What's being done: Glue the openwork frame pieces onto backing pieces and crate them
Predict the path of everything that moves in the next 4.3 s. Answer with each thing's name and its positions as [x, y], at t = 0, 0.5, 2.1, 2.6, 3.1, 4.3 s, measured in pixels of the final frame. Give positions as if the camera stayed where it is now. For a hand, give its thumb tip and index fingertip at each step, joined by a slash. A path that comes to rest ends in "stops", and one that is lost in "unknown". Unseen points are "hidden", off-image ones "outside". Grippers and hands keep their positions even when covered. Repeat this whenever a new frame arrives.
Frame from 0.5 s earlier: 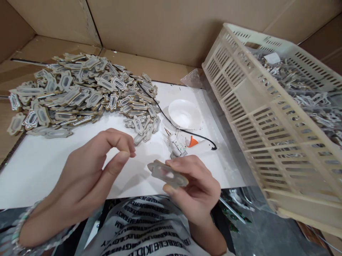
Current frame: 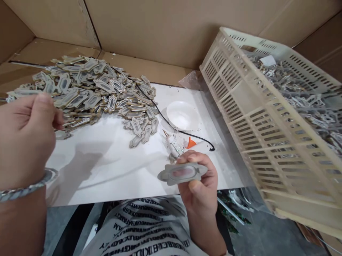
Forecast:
gold and white openwork frame piece: [183, 173] [172, 177] [161, 177] [158, 186] [160, 193] [158, 193]
right hand: [190, 186]/[189, 160] [174, 195]/[178, 167] [165, 188]/[168, 163] [173, 181]/[175, 168] [176, 187]/[174, 177] [177, 195]/[172, 188]

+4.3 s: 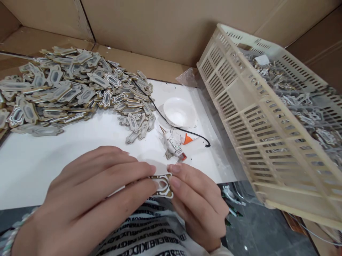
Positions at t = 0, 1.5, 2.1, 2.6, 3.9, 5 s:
gold and white openwork frame piece: [154, 186] [144, 161] [144, 156] [144, 155] [141, 149] [152, 142]
small clear plastic insert: hidden hidden hidden hidden [150, 143] [157, 155]
left hand: [133, 189]/[152, 189] [142, 168]/[144, 160] [141, 161]/[145, 150] [144, 159]/[143, 151] [147, 151]/[147, 145] [139, 148]/[140, 142]
right hand: [173, 188]/[168, 180] [151, 162]/[148, 162] [153, 157]/[147, 165] [148, 158]/[143, 152] [158, 148]/[150, 152] [164, 153]/[161, 157]

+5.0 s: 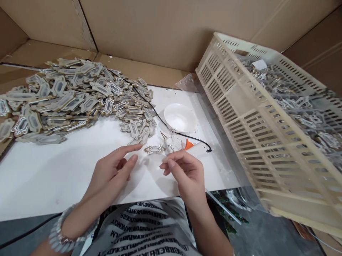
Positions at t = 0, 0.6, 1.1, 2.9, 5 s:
small clear plastic insert: [159, 163] [143, 205] hidden hidden hidden
left hand: [140, 155]/[141, 149] [137, 201]/[135, 212] [133, 224]/[121, 242] [120, 170]/[127, 164] [132, 171]/[126, 164]
right hand: [166, 161]/[162, 165] [141, 231]/[141, 208] [140, 229]/[156, 235] [159, 180]/[172, 204] [166, 185]/[168, 208]

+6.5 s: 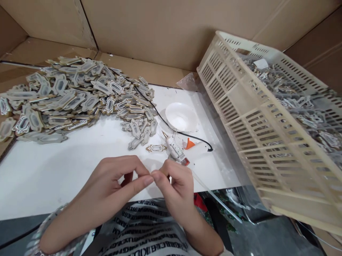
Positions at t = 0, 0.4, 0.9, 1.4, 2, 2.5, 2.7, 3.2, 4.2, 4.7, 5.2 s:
gold and white openwork frame piece: [156, 148] [156, 148] [156, 148] [156, 148] [156, 148] [156, 148] [156, 148] [160, 148] [144, 170] [145, 185] [150, 192]
small clear plastic insert: hidden [147, 175] [145, 172] [146, 171] [150, 169] [162, 168] [165, 168] [169, 162] hidden hidden hidden
left hand: [152, 171]/[148, 186] [146, 169]/[137, 190] [141, 168]/[136, 189] [140, 167]/[139, 185] [132, 170]/[130, 186] [143, 166]/[133, 179] [142, 160]/[136, 165] [158, 154]/[160, 151] [142, 158]/[143, 173] [125, 179]/[144, 171] unknown
right hand: [152, 169]/[164, 191] [151, 174]/[145, 190] [149, 173]/[142, 183] [150, 171]/[140, 182] [153, 171]/[148, 167] [168, 167]/[163, 163] [170, 167]/[167, 163] [166, 170]/[168, 166] [149, 178]/[146, 162] [150, 200]/[152, 170] [158, 214]/[146, 180]

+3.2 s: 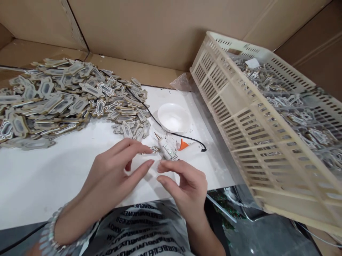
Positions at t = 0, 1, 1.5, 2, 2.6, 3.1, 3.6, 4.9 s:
gold and white openwork frame piece: [150, 151] [133, 174] [131, 191] [136, 198] [138, 195] [140, 188] [142, 178] [153, 167]
left hand: [148, 158]/[151, 154] [129, 163]/[132, 178] [109, 186]/[127, 178] unknown
right hand: [156, 174]/[157, 170] [136, 184]/[132, 168] [135, 208]/[135, 176] [140, 223]/[131, 187] [135, 220]/[138, 186] [134, 215]/[141, 180] [140, 198]/[135, 181] [150, 174]/[149, 168]

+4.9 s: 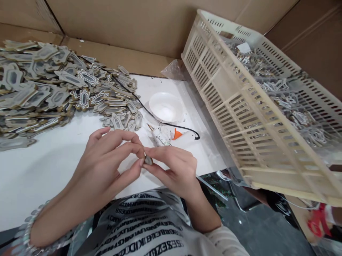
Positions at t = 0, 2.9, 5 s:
gold and white openwork frame piece: [146, 158] [136, 159] [144, 161]
left hand: [135, 157]/[141, 157] [123, 170]/[112, 192] [139, 170]/[133, 190]
right hand: [142, 164]/[140, 159] [155, 155]/[139, 148] [149, 157]/[151, 144]

